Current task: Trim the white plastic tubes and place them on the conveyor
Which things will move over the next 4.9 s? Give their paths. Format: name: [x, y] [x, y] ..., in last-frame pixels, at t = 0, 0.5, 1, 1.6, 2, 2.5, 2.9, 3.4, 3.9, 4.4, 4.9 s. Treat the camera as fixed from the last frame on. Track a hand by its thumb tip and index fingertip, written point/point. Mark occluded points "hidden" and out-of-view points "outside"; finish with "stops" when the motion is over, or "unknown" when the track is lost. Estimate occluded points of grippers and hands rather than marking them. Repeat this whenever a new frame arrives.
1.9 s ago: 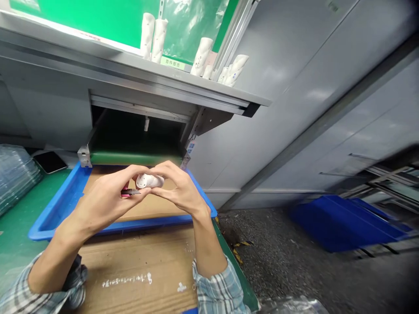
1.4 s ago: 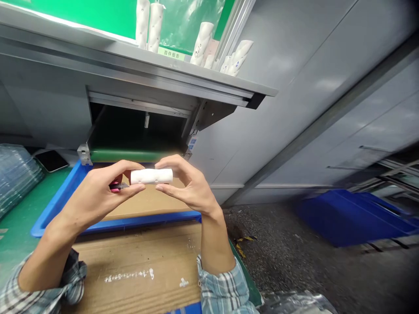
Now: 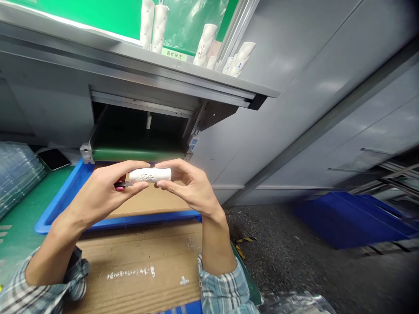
red-handled trimming knife: [122, 184] [122, 185] [127, 186] [129, 190] stops
left hand: [148, 183]/[147, 171] [148, 184]/[145, 175] [144, 180]/[149, 165] [140, 178]/[149, 163] [144, 180]/[150, 165] [143, 179]/[149, 166] [143, 180]/[149, 166] [142, 178]/[149, 164] [144, 179]/[150, 166] [141, 177]/[149, 165] [141, 177]/[149, 166]
right hand: [155, 185]/[156, 168] [158, 182]/[153, 167] [168, 173]/[156, 163] [170, 172]/[158, 164] [171, 175]/[157, 165] [170, 174]/[157, 164] [170, 175]/[157, 163] [169, 171]/[159, 163] [171, 177]/[160, 162] [170, 173]/[162, 164] [170, 176]/[160, 164]

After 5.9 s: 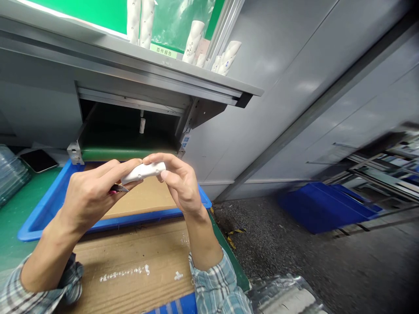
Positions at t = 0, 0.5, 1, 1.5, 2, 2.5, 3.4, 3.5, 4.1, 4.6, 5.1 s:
red-handled trimming knife: [118, 188] [119, 188] [119, 189] [114, 174] [48, 198] [48, 199] [110, 181] [108, 180] [109, 186] [109, 189] [116, 178]
left hand: [134, 178]/[139, 165] [133, 178]/[139, 165] [134, 178]/[139, 166] [125, 170]/[126, 159] [133, 178]/[126, 167] [132, 178]/[127, 164] [135, 176]/[136, 165] [134, 175]/[135, 165] [133, 180]/[134, 166] [135, 180]/[135, 167] [134, 180]/[126, 175]
right hand: [159, 171]/[150, 162] [160, 170]/[150, 164] [165, 161]/[148, 161] [148, 171]/[150, 155] [143, 176]/[143, 160] [144, 178]/[143, 162] [145, 178]/[147, 162] [145, 179]/[147, 163] [142, 181]/[143, 154] [140, 182]/[142, 156] [135, 182]/[138, 170]

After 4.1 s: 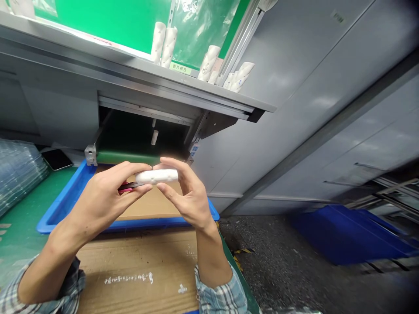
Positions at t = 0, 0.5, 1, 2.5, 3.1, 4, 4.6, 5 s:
white plastic tube: [156, 177] [157, 179] [153, 179] [152, 184] [153, 185] [151, 183] stops
red-handled trimming knife: [126, 188] [127, 190] [134, 181] [78, 190] [77, 193] [77, 196] stops
left hand: [149, 184]/[150, 171] [151, 184]/[151, 172] [150, 184]/[141, 179] [156, 191]/[133, 189] [156, 191]/[137, 189] [152, 190]/[133, 193] [152, 189]/[135, 194] [151, 188]/[132, 189]
right hand: [157, 185]/[161, 161] [156, 187]/[160, 162] [150, 186]/[153, 175] [150, 193]/[141, 174] [150, 194]/[142, 176] [152, 191]/[148, 175] stops

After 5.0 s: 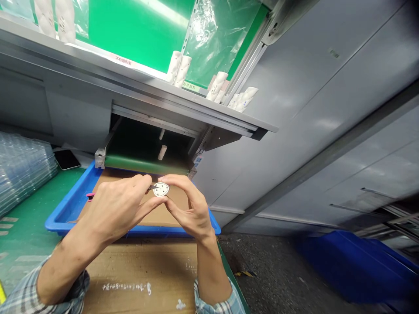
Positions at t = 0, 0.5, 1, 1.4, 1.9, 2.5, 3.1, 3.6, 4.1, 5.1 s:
white plastic tube: [160, 189] [163, 191] [163, 192] [165, 192] [165, 193] [165, 193] [168, 184] [172, 187] stops
red-handled trimming knife: [91, 196] [90, 195] [90, 198] [92, 199] [90, 203] [156, 194] [156, 184] hidden hidden hidden
left hand: [160, 194]/[142, 194] [162, 196]/[142, 196] [163, 197]/[143, 198] [165, 198]/[145, 200] [164, 199]/[144, 202] [166, 198]/[151, 201] [162, 193]/[162, 178] [159, 192]/[166, 172] [158, 193]/[169, 177] [156, 193]/[168, 180]
right hand: [163, 197]/[161, 182] [163, 196]/[165, 185] [163, 197]/[168, 187] [164, 198]/[170, 187] [164, 196]/[170, 187] [164, 197]/[170, 184] [166, 193]/[171, 176] [169, 190]/[178, 180] stops

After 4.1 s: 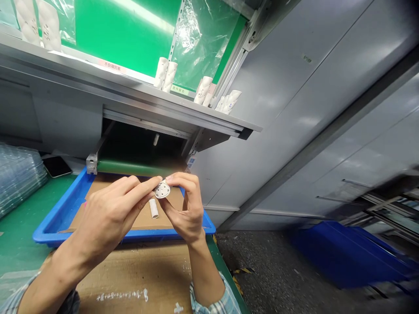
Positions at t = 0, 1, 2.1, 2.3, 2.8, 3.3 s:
white plastic tube: [162, 189] [161, 191] [163, 188] [162, 189] [157, 193] [148, 200]
red-handled trimming knife: hidden hidden hidden hidden [133, 202] [124, 188]
left hand: [148, 196]/[159, 180] [147, 197]/[158, 183] [153, 201]/[157, 180] [152, 200]/[156, 181] [155, 196]/[158, 186] [146, 183]/[139, 199]
right hand: [160, 192]/[166, 183] [159, 193]/[164, 184] [164, 188]/[164, 187] [164, 189]/[164, 191] [156, 194]/[164, 187] [148, 203]/[149, 191]

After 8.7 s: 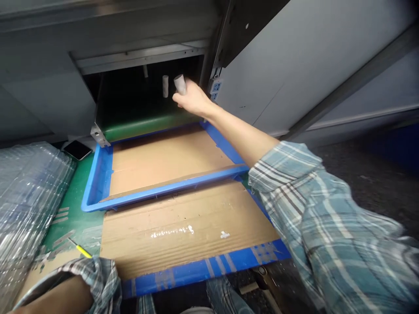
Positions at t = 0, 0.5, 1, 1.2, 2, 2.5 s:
red-handled trimming knife: hidden hidden hidden [73, 232] [116, 230] [117, 209]
white plastic tube: [180, 85] [157, 87] [198, 158] [208, 158] [149, 212] [150, 195]
white plastic tube: [166, 85] [159, 81] [199, 149] [203, 152] [208, 155] [208, 155]
right hand: [173, 96]/[174, 92] [147, 94]/[149, 90] [195, 163]/[195, 155] [204, 164]/[206, 157] [147, 221]/[141, 195] [153, 211]/[149, 186]

